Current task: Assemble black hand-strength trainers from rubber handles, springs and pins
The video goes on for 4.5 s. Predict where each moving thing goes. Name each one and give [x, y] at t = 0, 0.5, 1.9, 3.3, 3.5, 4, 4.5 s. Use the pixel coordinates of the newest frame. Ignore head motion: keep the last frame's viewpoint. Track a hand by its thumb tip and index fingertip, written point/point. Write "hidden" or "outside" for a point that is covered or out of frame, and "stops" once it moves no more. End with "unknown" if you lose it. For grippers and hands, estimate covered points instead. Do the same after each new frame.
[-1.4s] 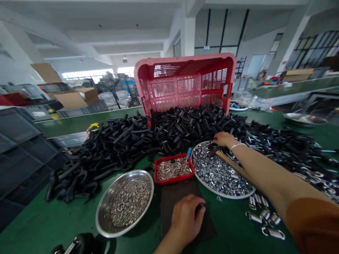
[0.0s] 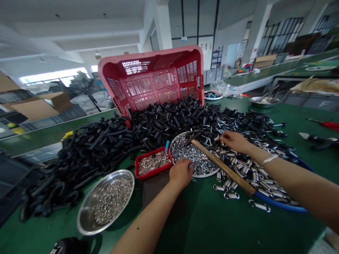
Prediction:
steel coil spring: [218, 138] [219, 141] [212, 137] [179, 176] [180, 182] [193, 165] [191, 173]
steel coil spring: hidden hidden hidden [184, 167] [188, 161] hidden hidden
left hand: [193, 167]/[193, 163] [197, 160]/[196, 158] [192, 186]/[192, 185] unknown
right hand: [219, 140]/[220, 141] [220, 140]/[219, 139] [211, 138]/[218, 140] [183, 175]/[186, 174] [185, 170]/[187, 170] [196, 167]/[197, 170] [198, 174]/[196, 171]

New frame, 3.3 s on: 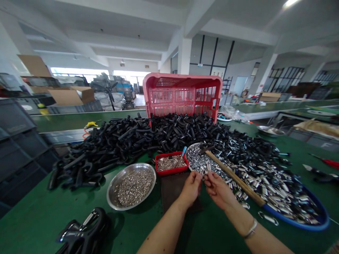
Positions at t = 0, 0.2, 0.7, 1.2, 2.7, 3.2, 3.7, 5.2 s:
steel coil spring: [203, 174] [202, 180] [212, 169] [213, 174] [218, 176] [206, 177] [197, 178] [180, 175]
steel coil spring: [209, 168] [212, 163] hidden hidden hidden [223, 173] hidden hidden
right hand: [208, 173]/[209, 174] [210, 170]/[210, 171] [216, 171]/[215, 174] [220, 176]/[217, 174] [228, 182]/[221, 187] [226, 172]/[222, 174] [200, 174]/[197, 172] [182, 171]/[182, 173]

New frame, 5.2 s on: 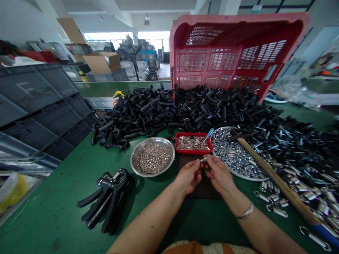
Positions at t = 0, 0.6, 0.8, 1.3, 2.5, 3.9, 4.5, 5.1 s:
steel coil spring: [203, 160] [204, 161] [209, 159] [213, 163] [208, 158] [204, 160] [200, 162] [196, 161]
black rubber handle: hidden hidden hidden hidden [202, 175] [200, 178] [200, 181] [197, 178]
left hand: [201, 159]/[200, 164] [203, 161]/[202, 164] [205, 162]/[203, 163] [171, 136]/[169, 133] [207, 173]/[206, 170] [202, 162]/[205, 166] [206, 162]/[205, 168] [201, 158]/[203, 165]
right hand: [208, 157]/[206, 159] [208, 156]/[207, 159] [210, 157]/[209, 154] [217, 156]/[215, 155] [208, 161]/[205, 158] [232, 161]/[230, 160] [210, 168]/[204, 166] [266, 142]/[268, 142]

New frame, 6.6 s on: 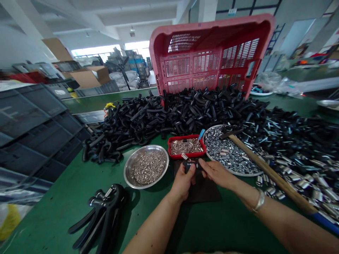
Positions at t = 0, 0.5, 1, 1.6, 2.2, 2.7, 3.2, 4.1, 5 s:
wooden-handled hammer: [260, 163] [260, 163] [260, 163] [260, 159] [262, 158] [267, 167] [250, 175] [247, 168] [257, 152]
steel coil spring: [185, 157] [188, 158] [196, 163] [205, 168] [205, 168] [205, 168] [205, 168] [205, 168] [205, 159]
black rubber handle: [189, 176] [189, 177] [196, 171] [191, 173] [191, 173] [191, 173] [191, 173] [191, 173] [195, 178]
black adjustment knob with screw: [197, 164] [199, 166] [198, 174] [198, 174] [198, 174] [198, 174] [198, 174] [198, 174] [206, 174]
small steel pin: hidden hidden hidden hidden [184, 145] [196, 162] [198, 166] hidden hidden
left hand: [195, 163]/[193, 165] [196, 163]/[192, 166] [205, 183]/[199, 171] [185, 149]/[182, 147] [186, 146]/[185, 147] [197, 160]/[193, 162] [201, 166]/[196, 163] [201, 182]/[191, 165] [163, 132]/[162, 126]
right hand: [200, 162]/[202, 174] [201, 163]/[201, 171] [203, 169]/[197, 164] [246, 156]/[249, 154] [254, 157]/[260, 155] [260, 169]/[263, 159] [251, 181]/[249, 164] [249, 175]/[242, 159] [201, 161]/[201, 166]

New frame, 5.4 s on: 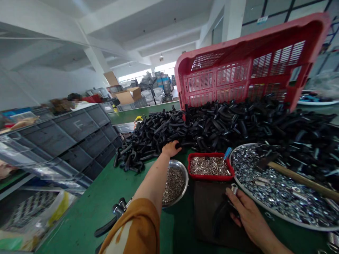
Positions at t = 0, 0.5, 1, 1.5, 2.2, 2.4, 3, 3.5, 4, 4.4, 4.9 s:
steel coil spring: [234, 189] [234, 188] [235, 192] [236, 191] [231, 195] [232, 197] [231, 198] [230, 198] stops
black rubber handle: [220, 213] [224, 212] [244, 237] [245, 235] [241, 241] [256, 247] [255, 248] [249, 225] [231, 218] [220, 226] [220, 226]
black adjustment knob with screw: [234, 210] [234, 209] hidden hidden hidden hidden hidden hidden [228, 214] [227, 220] [227, 220]
black rubber handle: [179, 145] [170, 140] [242, 213] [247, 212] [244, 222] [252, 227] [245, 219] [245, 214] [225, 201] [220, 201] [215, 200]
left hand: [181, 149]/[178, 141] [167, 132]/[172, 136] [217, 171]/[222, 183] [224, 167]/[225, 175] [220, 177]/[225, 190] [226, 178]/[228, 190] [231, 183]/[232, 192] [246, 218]/[229, 187] [238, 227]/[216, 174] [235, 231]/[222, 180] [206, 171]/[202, 166]
right hand: [225, 190]/[225, 195] [227, 191]/[227, 198] [233, 198]/[227, 193] [232, 196]/[231, 198] [228, 201]/[230, 206] [229, 201]/[230, 207] [226, 202]/[227, 207] [230, 189]/[224, 190] [226, 184]/[226, 195] [216, 166]/[218, 162] [218, 163]/[218, 163]

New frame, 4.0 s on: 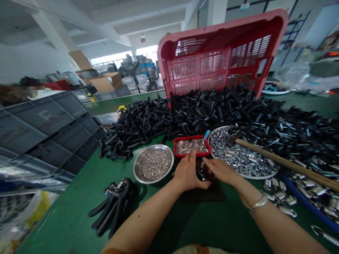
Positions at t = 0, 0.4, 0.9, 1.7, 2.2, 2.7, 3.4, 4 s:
wooden-handled hammer: [269, 155] [269, 155] [269, 155] [269, 155] [269, 155] [269, 155] [273, 156] [259, 178]
black rubber handle: [201, 174] [193, 180] stops
black rubber handle: [198, 164] [195, 164] [191, 165] stops
small steel pin: hidden hidden [198, 143] [207, 163] [206, 167] [206, 164] hidden hidden
small steel pin: hidden hidden hidden [188, 145] [195, 164] [198, 168] hidden hidden
left hand: [210, 186]/[196, 151] [208, 190]/[201, 156] [188, 151]/[186, 147] [189, 147]/[187, 148] [196, 164]/[194, 164] [199, 169]/[196, 168] [207, 193]/[197, 161] [207, 192]/[197, 161]
right hand: [203, 158]/[203, 166] [197, 147]/[199, 144] [198, 144]/[199, 144] [207, 161]/[208, 164] [208, 167]/[206, 165] [212, 170]/[206, 164] [269, 150]/[281, 156] [265, 187]/[255, 167]

